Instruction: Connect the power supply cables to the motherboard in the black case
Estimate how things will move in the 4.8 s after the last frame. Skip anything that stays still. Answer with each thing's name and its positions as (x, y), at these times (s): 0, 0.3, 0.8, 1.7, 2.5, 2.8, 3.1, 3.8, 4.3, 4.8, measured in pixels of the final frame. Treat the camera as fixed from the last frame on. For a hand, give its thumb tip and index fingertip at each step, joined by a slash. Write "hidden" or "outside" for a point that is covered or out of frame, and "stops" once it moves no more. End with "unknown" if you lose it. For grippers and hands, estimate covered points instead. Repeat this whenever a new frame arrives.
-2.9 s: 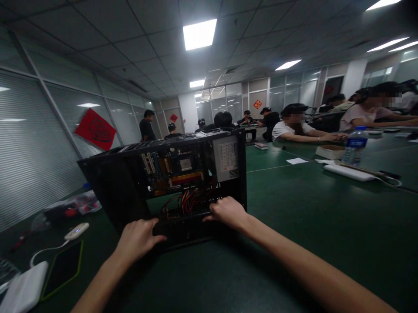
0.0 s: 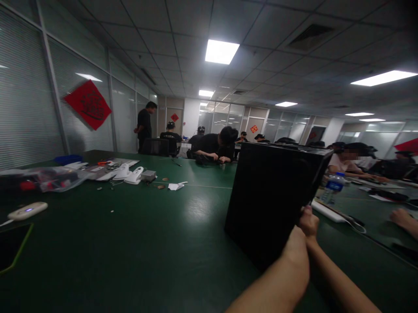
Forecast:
black open computer case: (278, 202) (268, 192) (239, 192) (190, 186) (159, 182) (158, 180) (152, 182) (162, 183) stops
power connector with multicolored cable bundle: (179, 207) (179, 207) (179, 207) (179, 207) (179, 207) (179, 207) (176, 200) (186, 199) (181, 202) (178, 187)
right hand: (306, 203)/(294, 215) (282, 212)/(271, 214) (229, 214)/(225, 219) (187, 215)/(187, 221) (158, 219)/(163, 223) (159, 222)/(168, 220) (182, 210)/(185, 212) (184, 210)/(184, 215) (184, 177)/(182, 185) (177, 186)/(174, 193)

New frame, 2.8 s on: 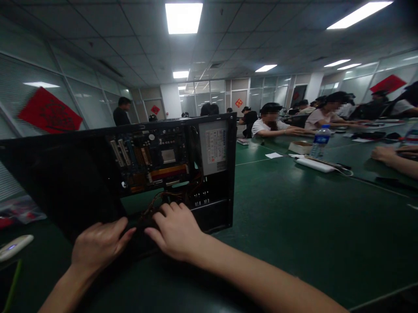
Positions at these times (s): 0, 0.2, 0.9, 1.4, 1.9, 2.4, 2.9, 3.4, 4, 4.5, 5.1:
power connector with multicolored cable bundle: (167, 194) (164, 197) (174, 192) (165, 199) (155, 184) (158, 180) (165, 176) (166, 177) (167, 182) (174, 190) (172, 194)
left hand: (132, 228)/(123, 227) (129, 228)/(124, 227) (171, 192)/(174, 189) (150, 207)/(156, 203) (150, 181)/(150, 185) (158, 170)/(158, 175) (153, 180)/(161, 160) (158, 181)/(161, 156) (161, 191)/(165, 164) (165, 180)/(164, 163) (162, 184)/(167, 186)
right hand: (147, 225)/(158, 219) (171, 205)/(177, 206) (175, 204)/(177, 208) (161, 172)/(161, 181) (154, 184)/(154, 191) (162, 155)/(155, 167) (160, 163)/(159, 161) (161, 164)/(157, 157) (170, 164)/(163, 152) (168, 178)/(157, 177) (181, 185)/(178, 186)

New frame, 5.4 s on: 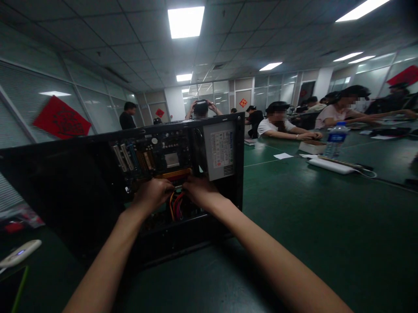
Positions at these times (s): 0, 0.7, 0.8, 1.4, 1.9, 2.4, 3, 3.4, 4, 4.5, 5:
left hand: (169, 192)/(175, 192) (168, 193)/(173, 191) (168, 192)/(171, 191) (168, 191)/(167, 193) (168, 192)/(166, 195) (169, 195)/(169, 198) (172, 197)/(170, 205) (171, 197)/(170, 204) (172, 196)/(171, 203) (171, 193)/(174, 194) (170, 192)/(172, 194)

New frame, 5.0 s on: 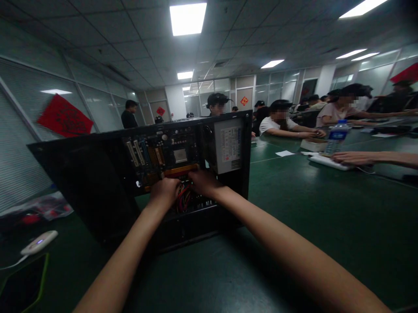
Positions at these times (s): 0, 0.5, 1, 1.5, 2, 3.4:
black open computer case: (152, 183) (152, 183) (152, 183) (152, 183) (152, 183) (165, 184)
left hand: (179, 186)/(180, 188) (178, 186)/(180, 187) (179, 186)/(180, 188) (179, 186)/(179, 188) (178, 187)/(179, 190) (162, 228)/(151, 230)
right hand: (191, 184)/(190, 181) (193, 182)/(193, 183) (194, 182)/(194, 183) (194, 182)/(194, 184) (192, 182)/(192, 185) (206, 216)/(214, 206)

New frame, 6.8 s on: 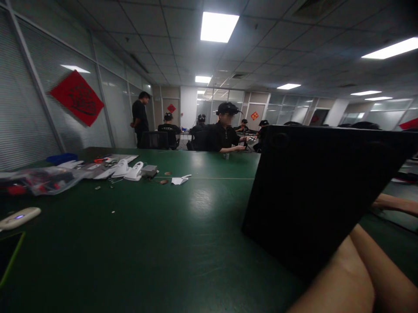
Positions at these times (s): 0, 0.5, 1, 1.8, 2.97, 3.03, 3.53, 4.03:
black open computer case: hidden hidden (278, 180) (225, 180) (162, 178) (162, 179) (155, 176) (160, 179)
power connector with multicolored cable bundle: (182, 190) (182, 190) (182, 190) (182, 190) (182, 190) (182, 190) (182, 190) (173, 190)

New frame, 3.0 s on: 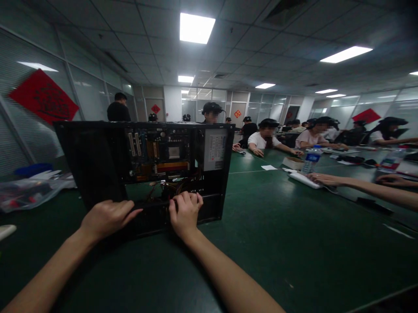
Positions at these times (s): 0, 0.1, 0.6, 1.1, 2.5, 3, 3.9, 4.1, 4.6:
power connector with multicolored cable bundle: (171, 189) (171, 189) (171, 189) (162, 189) (177, 166) (192, 150) (184, 148) (181, 148) (179, 160)
left hand: (138, 210)/(127, 215) (137, 211)/(126, 215) (136, 204)/(128, 208) (154, 192)/(153, 193) (147, 193)/(147, 189) (179, 181)/(183, 153) (171, 154)/(173, 148) (174, 155)/(170, 148) (179, 171)/(172, 158)
right hand: (171, 202)/(172, 203) (170, 203)/(171, 203) (164, 202)/(169, 204) (159, 200)/(161, 196) (173, 140)/(169, 166) (194, 120)/(192, 161) (190, 120)/(191, 162) (184, 123)/(189, 162) (174, 132)/(175, 169)

